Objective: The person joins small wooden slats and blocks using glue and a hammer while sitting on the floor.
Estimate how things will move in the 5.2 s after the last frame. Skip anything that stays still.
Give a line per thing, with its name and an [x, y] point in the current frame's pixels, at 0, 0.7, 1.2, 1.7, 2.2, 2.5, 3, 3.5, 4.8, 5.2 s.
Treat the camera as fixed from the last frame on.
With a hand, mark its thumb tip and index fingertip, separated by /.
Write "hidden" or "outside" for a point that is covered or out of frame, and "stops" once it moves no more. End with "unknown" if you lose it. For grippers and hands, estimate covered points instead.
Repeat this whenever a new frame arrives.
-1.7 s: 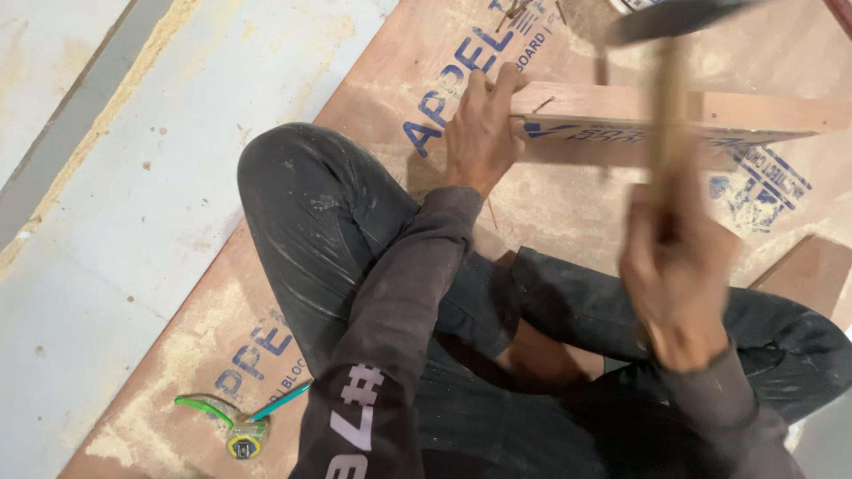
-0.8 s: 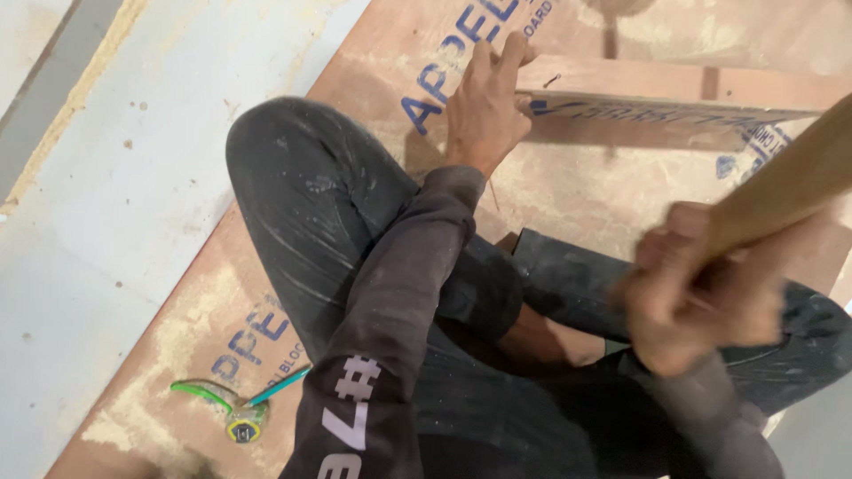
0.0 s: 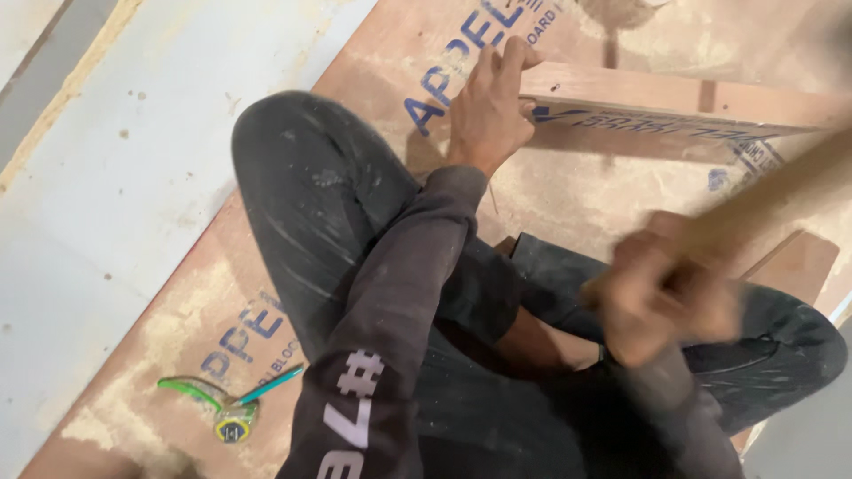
wooden-handled hammer: [759, 213] [728, 150] [717, 173] [717, 167] [713, 184] [721, 194] [730, 201] [727, 194] [685, 161] [687, 152]
L-shaped plywood slat assembly: [679, 105] [671, 100] [719, 90] [741, 78] stops
small dark nail: hidden hidden hidden hidden hidden [617, 18] [603, 80] [612, 93] stops
left hand: [524, 105]/[527, 57] [518, 108]/[522, 55] [490, 116]/[518, 57] [513, 15]/[525, 13] outside [618, 30]/[625, 6] [610, 73]/[618, 59] [617, 91]/[624, 83] stops
right hand: [702, 232]/[800, 206] [688, 186]/[722, 130] [696, 199]/[740, 160] [698, 200]/[740, 164] [692, 206]/[717, 174] [712, 206]/[724, 171] [727, 202]/[717, 194] [728, 197]/[717, 185] [673, 204]/[711, 146] [677, 202]/[719, 144]

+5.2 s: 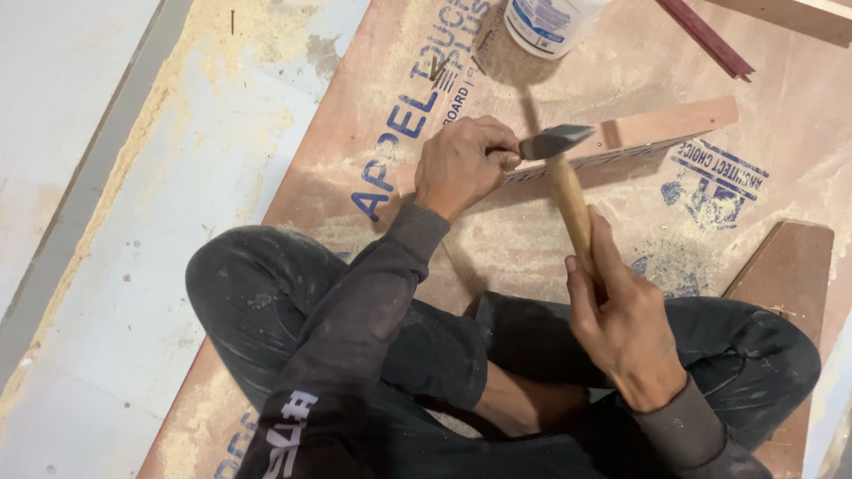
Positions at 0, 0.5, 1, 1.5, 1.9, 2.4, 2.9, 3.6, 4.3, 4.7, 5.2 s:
wooden-handled hammer: [574, 213] [602, 216] [627, 219] [651, 222] [663, 240] [642, 234] [703, 254] [690, 206] outside [611, 190] [619, 201]
L-shaped plywood slat assembly: [592, 141] [592, 141] [592, 141] [592, 141] [592, 141] [609, 161] [609, 156] [608, 150] [611, 140] [602, 131] [593, 146]
teal pencil: hidden outside [301, 462] [327, 406] hidden hidden hidden hidden hidden hidden hidden
small dark nail: [516, 153] [533, 156] [549, 159] [566, 162] [566, 162] [566, 162] [566, 162] [566, 162] [566, 162] [566, 162] hidden
left hand: [517, 155]/[519, 149] [515, 241]/[513, 217] [305, 442]/[287, 416] [305, 373]/[278, 368] [716, 75]/outside [517, 205]/[497, 162] [518, 195]/[496, 157] [517, 196]/[498, 152] [519, 186]/[494, 151] [517, 178]/[496, 148] [503, 151]/[488, 150]

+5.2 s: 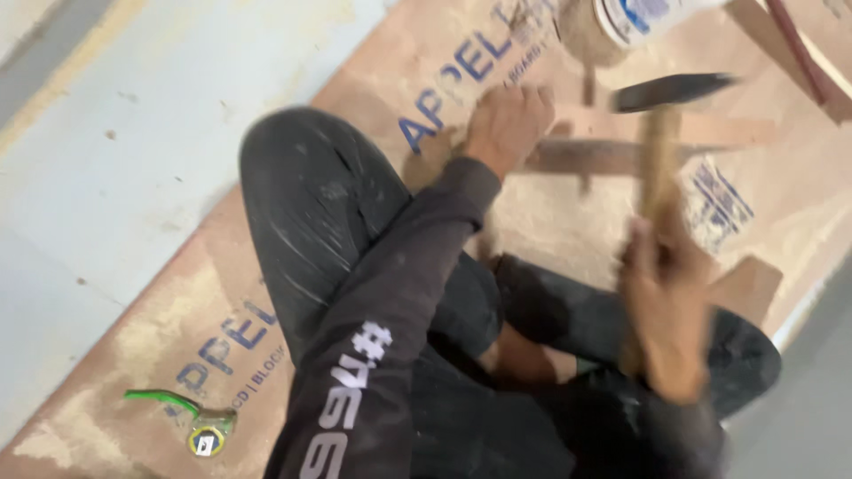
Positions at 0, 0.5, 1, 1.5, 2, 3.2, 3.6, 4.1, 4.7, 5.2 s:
wooden-handled hammer: [658, 173] [638, 190] [638, 219] [798, 359] [597, 265] [589, 280] stops
L-shaped plywood slat assembly: [619, 133] [617, 135] [664, 141] [627, 135] [630, 132] [844, 223] [808, 197] [773, 201] [783, 261] [635, 213]
left hand: [538, 112]/[531, 103] [531, 147]/[536, 107] [575, 151]/[581, 90] [525, 117]/[530, 105] [530, 110]/[537, 100] [588, 185]/[608, 139] [569, 177]/[591, 136] [565, 178]/[585, 141] [586, 179]/[607, 150] [684, 185]/[702, 155]
right hand: [640, 230]/[665, 195] [613, 236]/[645, 203] [618, 239]/[629, 207] [752, 325]/[699, 309] [591, 250]/[570, 242] outside outside/[847, 283] outside/[801, 302] outside [799, 258]/[750, 265]

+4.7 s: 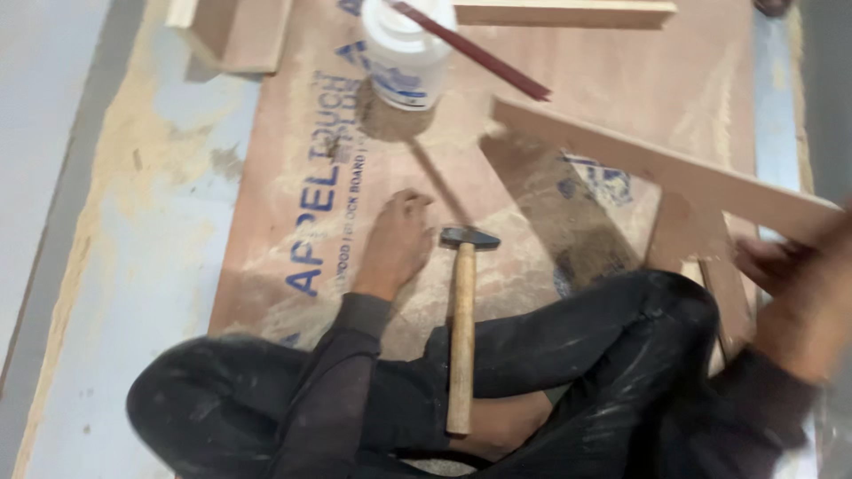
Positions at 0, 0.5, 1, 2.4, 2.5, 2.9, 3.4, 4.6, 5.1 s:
wooden-handled hammer: [462, 319] [462, 319] [462, 319] [462, 319] [462, 319] [462, 319] [462, 319] [459, 320] [477, 298]
L-shaped plywood slat assembly: [666, 166] [464, 247] [335, 238] [350, 252] [350, 250] [346, 255] [357, 254] [326, 233] [319, 231]
left hand: [430, 232]/[427, 200] [449, 225]/[437, 198] [402, 228]/[385, 192] [397, 200]/[395, 198] [396, 201]/[397, 199] [394, 215]/[388, 199] [301, 222]/[292, 213] [357, 199]/[344, 188] [358, 200]/[335, 192]
right hand: [840, 205]/[781, 225] [613, 198]/[595, 221] [456, 221]/[480, 170] [486, 197]/[465, 204] [474, 201]/[465, 200] [472, 197]/[465, 203] [478, 200]/[469, 208] [449, 288]/[475, 310] [470, 262]/[467, 269]

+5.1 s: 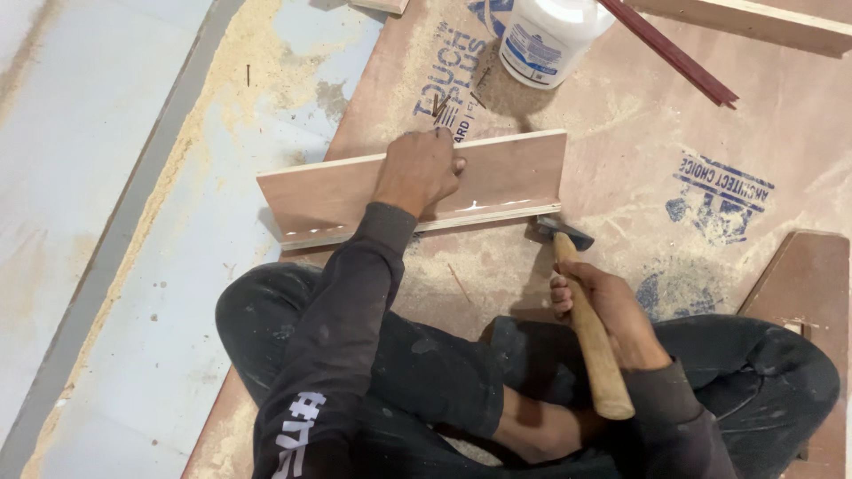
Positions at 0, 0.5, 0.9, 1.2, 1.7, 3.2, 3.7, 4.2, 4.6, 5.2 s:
wooden-handled hammer: [582, 303] [605, 302] [602, 308] [589, 317] [575, 316] [570, 305] [573, 303] [572, 303] [575, 308] [578, 307]
L-shaped plywood slat assembly: [413, 189] [430, 79] [278, 80] [228, 90] [110, 123] [304, 226] [313, 216] [305, 223] [152, 307] [54, 318]
left hand: [461, 167]/[439, 153] [418, 87]/[380, 56] [204, 56]/[201, 62] outside/[124, 20] [54, 162]/[62, 151] [234, 307]/[234, 314] [253, 308]/[244, 325] [230, 306]/[232, 302] [73, 399]/[42, 411] [55, 377]/outside
right hand: [565, 261]/[558, 268] [584, 265]/[573, 272] [583, 266]/[572, 273] [579, 271]/[570, 275] [568, 274]/[563, 279] [570, 262]/[570, 267] [574, 260]/[575, 265] [576, 261]/[580, 269] [576, 265]/[578, 270] [574, 262]/[572, 269]

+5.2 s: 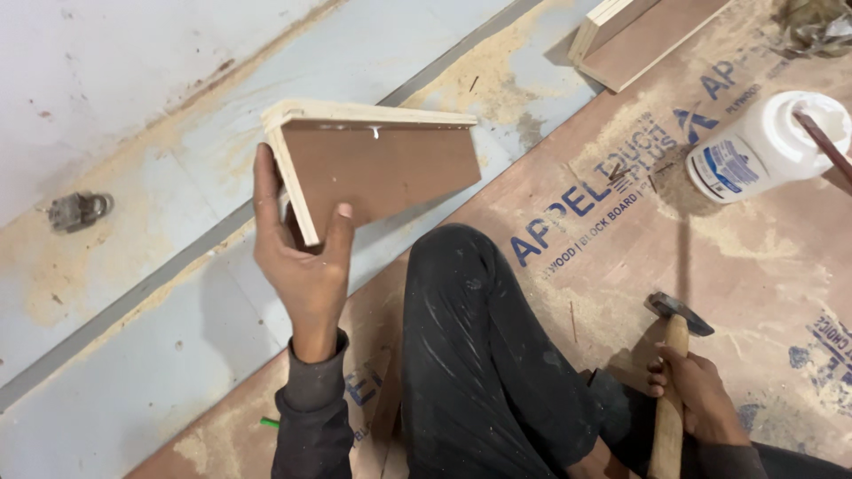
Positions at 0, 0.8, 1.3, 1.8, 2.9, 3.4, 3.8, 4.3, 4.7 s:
wooden-handled hammer: [672, 381] [684, 391] [685, 391] [683, 377] [698, 358] [702, 369] [698, 370] [697, 380] [725, 356]
L-shaped plywood slat assembly: [373, 166] [513, 35] [461, 188] [467, 194] [453, 204] [471, 200] [463, 172] [458, 156] [476, 204]
left hand: [344, 207]/[273, 150] [465, 31]/outside [461, 143]/[457, 144] [464, 146]/[459, 153] [471, 151]/[466, 147] [492, 144]/[487, 141] [484, 133]/[481, 150] [478, 106]/[504, 133] [483, 144]/[480, 152]
right hand: [662, 347]/[655, 354] [673, 349]/[668, 358] [670, 355]/[666, 367] [667, 351]/[663, 362] [675, 372]/[673, 365] [681, 373]/[681, 378] [678, 379]/[679, 388] [677, 390]/[678, 400] [687, 382]/[688, 388]

